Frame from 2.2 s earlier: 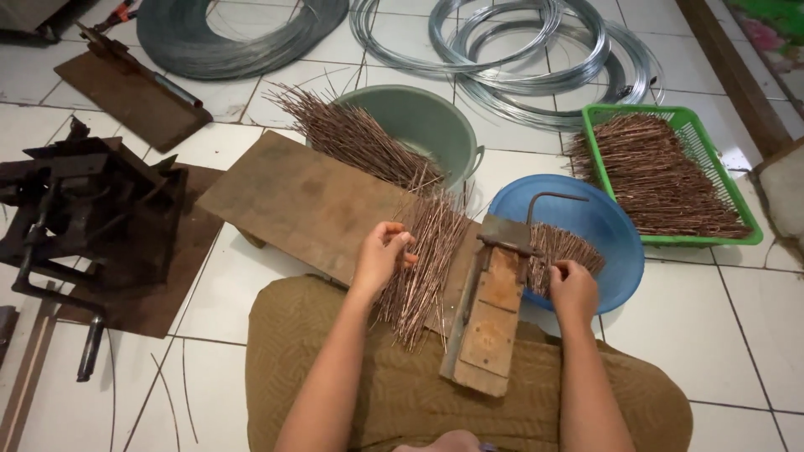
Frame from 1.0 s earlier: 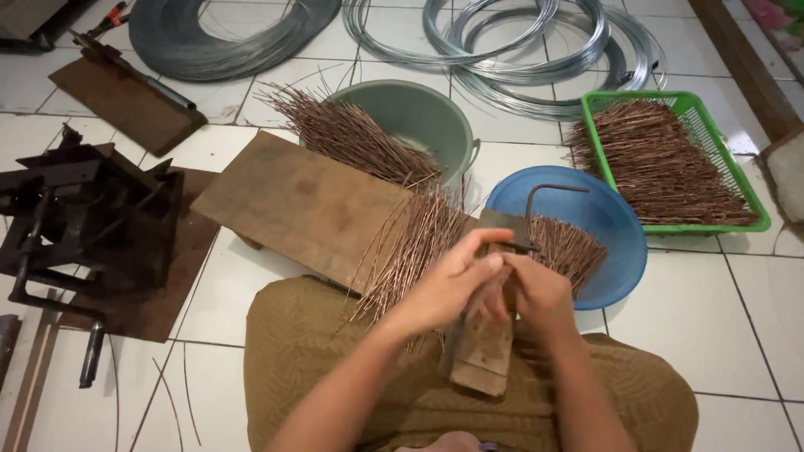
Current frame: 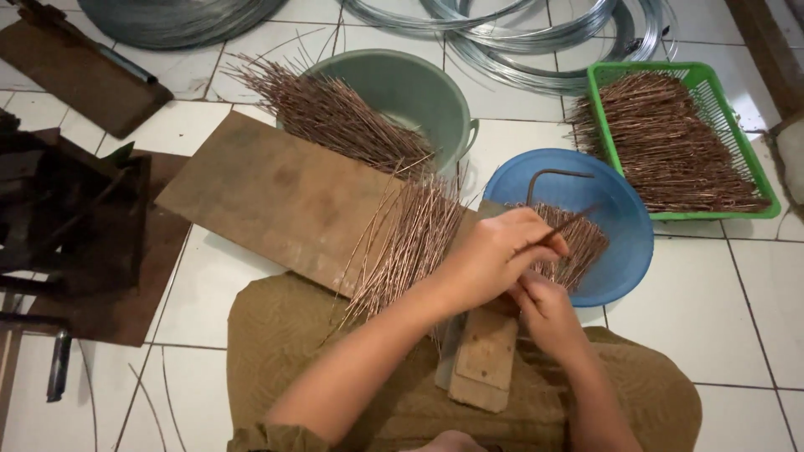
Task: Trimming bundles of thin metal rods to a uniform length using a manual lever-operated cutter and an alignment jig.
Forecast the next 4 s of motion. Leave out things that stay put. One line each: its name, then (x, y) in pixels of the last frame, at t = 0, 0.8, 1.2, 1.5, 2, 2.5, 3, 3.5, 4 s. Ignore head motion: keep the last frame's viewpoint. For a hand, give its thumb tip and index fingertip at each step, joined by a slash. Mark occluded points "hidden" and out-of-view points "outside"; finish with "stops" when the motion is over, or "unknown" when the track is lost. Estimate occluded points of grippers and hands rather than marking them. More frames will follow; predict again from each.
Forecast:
bent metal cutter lever: (533, 180) (533, 180) (533, 180) (533, 180) (533, 180) (535, 179) (563, 124) (619, 163) (618, 232)
small bundle of copper rods: (549, 235) (540, 154) (521, 188) (515, 218) (519, 219) (517, 222) (521, 208) (506, 250) (500, 260)
left hand: (558, 256)/(561, 254) (556, 141)/(555, 137) (530, 188)/(528, 182) (525, 216)/(520, 209) (520, 268)/(472, 225) (516, 273)/(475, 235) (517, 263)/(472, 225) (510, 257)/(461, 219) (514, 261)/(463, 223)
right hand: (509, 284)/(512, 298) (521, 193)/(514, 200) (533, 185)/(522, 194) (519, 181)/(519, 176) (520, 186)/(520, 181) (538, 178)/(559, 167) (557, 114)/(606, 86) (649, 139)/(728, 134) (643, 268)/(702, 282)

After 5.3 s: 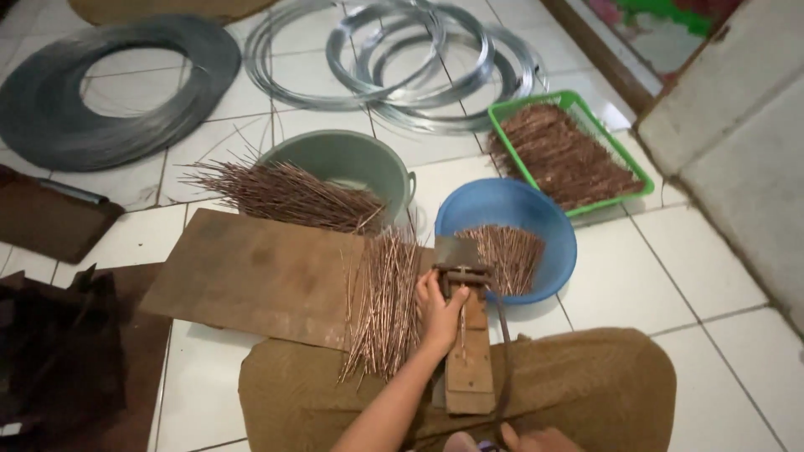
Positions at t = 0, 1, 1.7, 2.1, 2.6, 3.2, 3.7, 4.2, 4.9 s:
bent metal cutter lever: hidden (482, 177) (470, 213) stops
small bundle of copper rods: (462, 319) (469, 311) (471, 316) (473, 315) (472, 258) (495, 257) hidden hidden hidden
left hand: (466, 289)/(436, 272) (475, 288)/(430, 268) (471, 287)/(465, 262) (475, 286)/(465, 261) (475, 287)/(442, 258) (474, 288)/(444, 259) (449, 285)/(421, 260) (382, 303)/(372, 302) (359, 293)/(366, 293)

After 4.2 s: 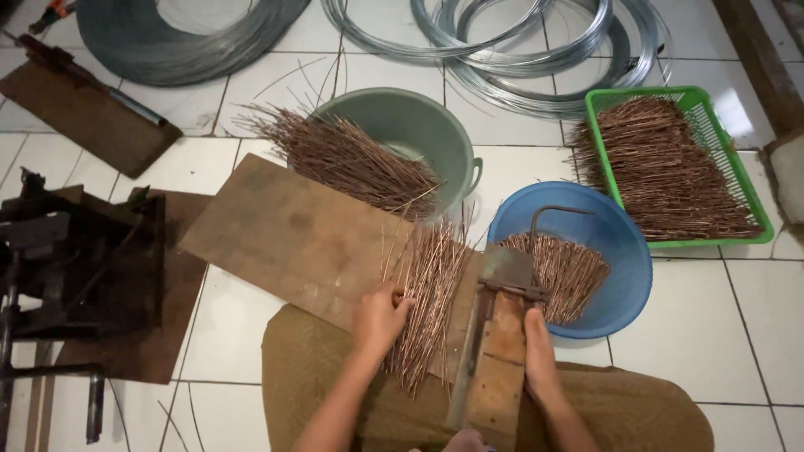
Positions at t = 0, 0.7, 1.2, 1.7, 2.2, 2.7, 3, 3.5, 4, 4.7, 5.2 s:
small bundle of copper rods: hidden (389, 279) (402, 289) (506, 290) (510, 282) (462, 270) (463, 273) (466, 263) (510, 327) (539, 295) (550, 322)
left hand: (414, 301)/(404, 296) (393, 287)/(400, 287) (404, 293)/(417, 288) (509, 292)/(517, 272) (513, 281)/(530, 270) (471, 263)/(473, 251) (476, 270)/(473, 256) (496, 290)/(505, 272) (524, 347)/(538, 314) (531, 307)/(558, 266) (534, 322)/(562, 314)
right hand: (532, 314)/(537, 308) (520, 307)/(534, 301) (554, 320)/(554, 303) (585, 335)/(576, 319) (577, 342)/(562, 328) (576, 349)/(557, 330) (552, 359)/(546, 332) (574, 383)/(555, 341) (550, 318)/(559, 297) (515, 317)/(510, 325) (527, 337)/(528, 346)

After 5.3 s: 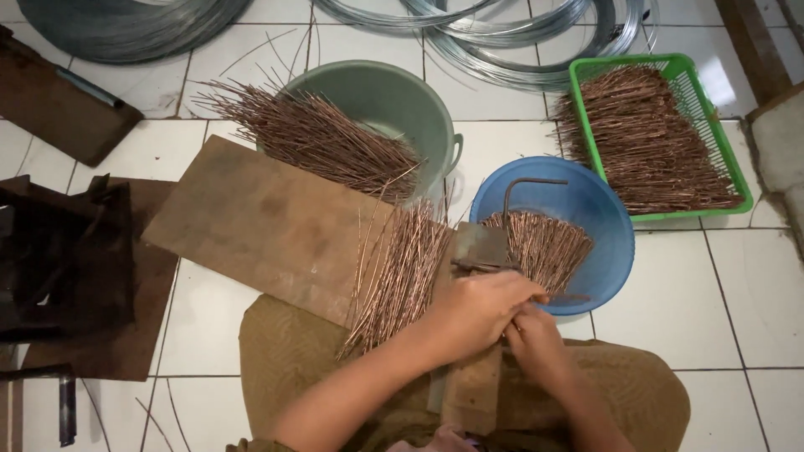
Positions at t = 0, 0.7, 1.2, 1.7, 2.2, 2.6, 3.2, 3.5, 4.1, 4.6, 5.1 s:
bent metal cutter lever: (507, 188) (507, 188) (507, 188) (507, 188) (507, 188) (507, 188) (535, 143) (580, 233) (518, 367) (573, 228) (515, 195)
small bundle of copper rods: (533, 301) (505, 175) (483, 197) (489, 237) (490, 250) (488, 247) (487, 254) (490, 278) (480, 325) stops
left hand: (515, 305)/(543, 295) (514, 176)/(515, 162) (489, 194)/(493, 185) (495, 230)/(496, 229) (496, 254)/(484, 234) (487, 298)/(446, 260) (483, 295)/(454, 268) (483, 287)/(456, 259) (488, 290)/(462, 262) (488, 293)/(462, 263) (487, 296)/(445, 257)
right hand: (508, 319)/(508, 327) (490, 224)/(483, 216) (494, 214)/(491, 217) (490, 204)/(490, 201) (486, 222)/(485, 218) (492, 219)/(482, 226) (528, 135)/(560, 119) (598, 277)/(647, 290) outside/(502, 433) (698, 304)/(639, 261) (530, 200)/(526, 173)

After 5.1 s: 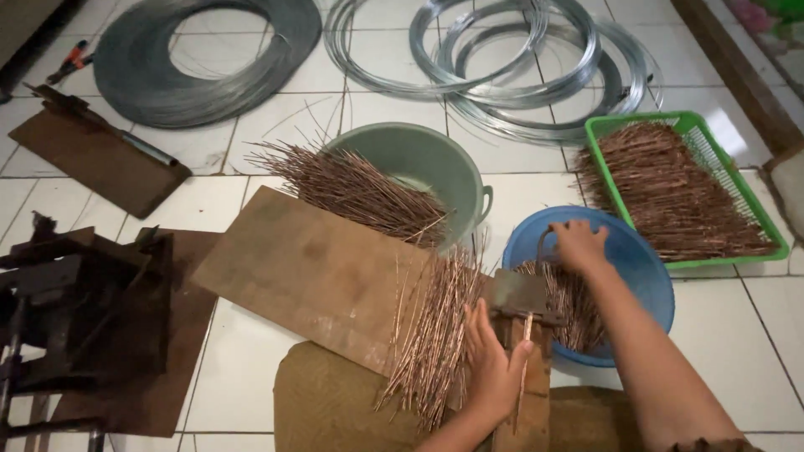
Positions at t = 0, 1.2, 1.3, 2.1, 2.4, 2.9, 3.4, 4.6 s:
small bundle of copper rods: (523, 367) (539, 367) (542, 364) (543, 349) (528, 289) (554, 301) hidden hidden
left hand: (527, 342)/(481, 301) (544, 345)/(528, 304) (545, 345)/(528, 304) (537, 343)/(516, 300) (527, 341)/(503, 301) (530, 346)/(488, 303) (435, 335)/(416, 326) (406, 318)/(406, 313)
right hand: (558, 246)/(551, 220) (541, 405)/(544, 397) (545, 405)/(545, 397) (560, 401)/(554, 397) (537, 331)/(532, 325) (555, 323)/(558, 333) (554, 318)/(555, 317) (555, 319)/(553, 315)

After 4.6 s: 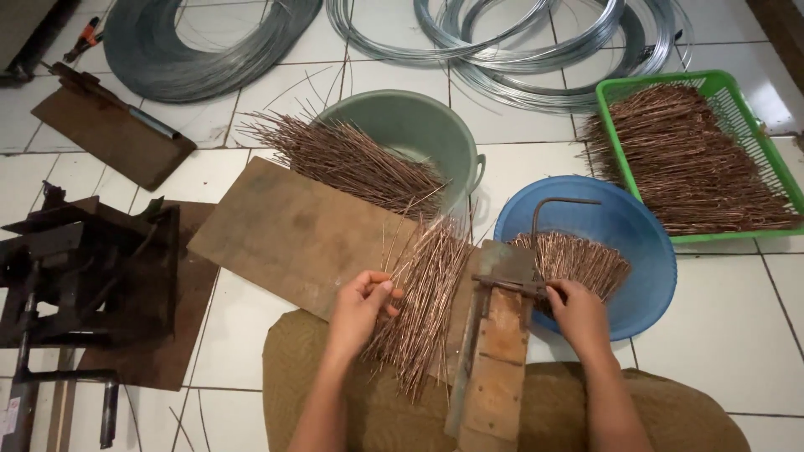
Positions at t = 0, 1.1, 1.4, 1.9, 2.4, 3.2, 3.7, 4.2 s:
small bundle of copper rods: (391, 284) (483, 318) (503, 303) (496, 293) (449, 268) (526, 270) (557, 260) (541, 189)
left hand: (387, 284)/(389, 279) (489, 333)/(476, 269) (502, 331)/(495, 272) (502, 304)/(510, 284) (465, 282)/(462, 262) (540, 331)/(545, 282) (551, 269)/(563, 260) (556, 176)/(555, 163)
right hand: (547, 289)/(547, 286) (539, 298)/(543, 283) (535, 302)/(543, 283) (545, 300)/(541, 285) (509, 345)/(501, 334) (507, 343)/(499, 325) (525, 300)/(519, 292) (513, 237)/(515, 230)

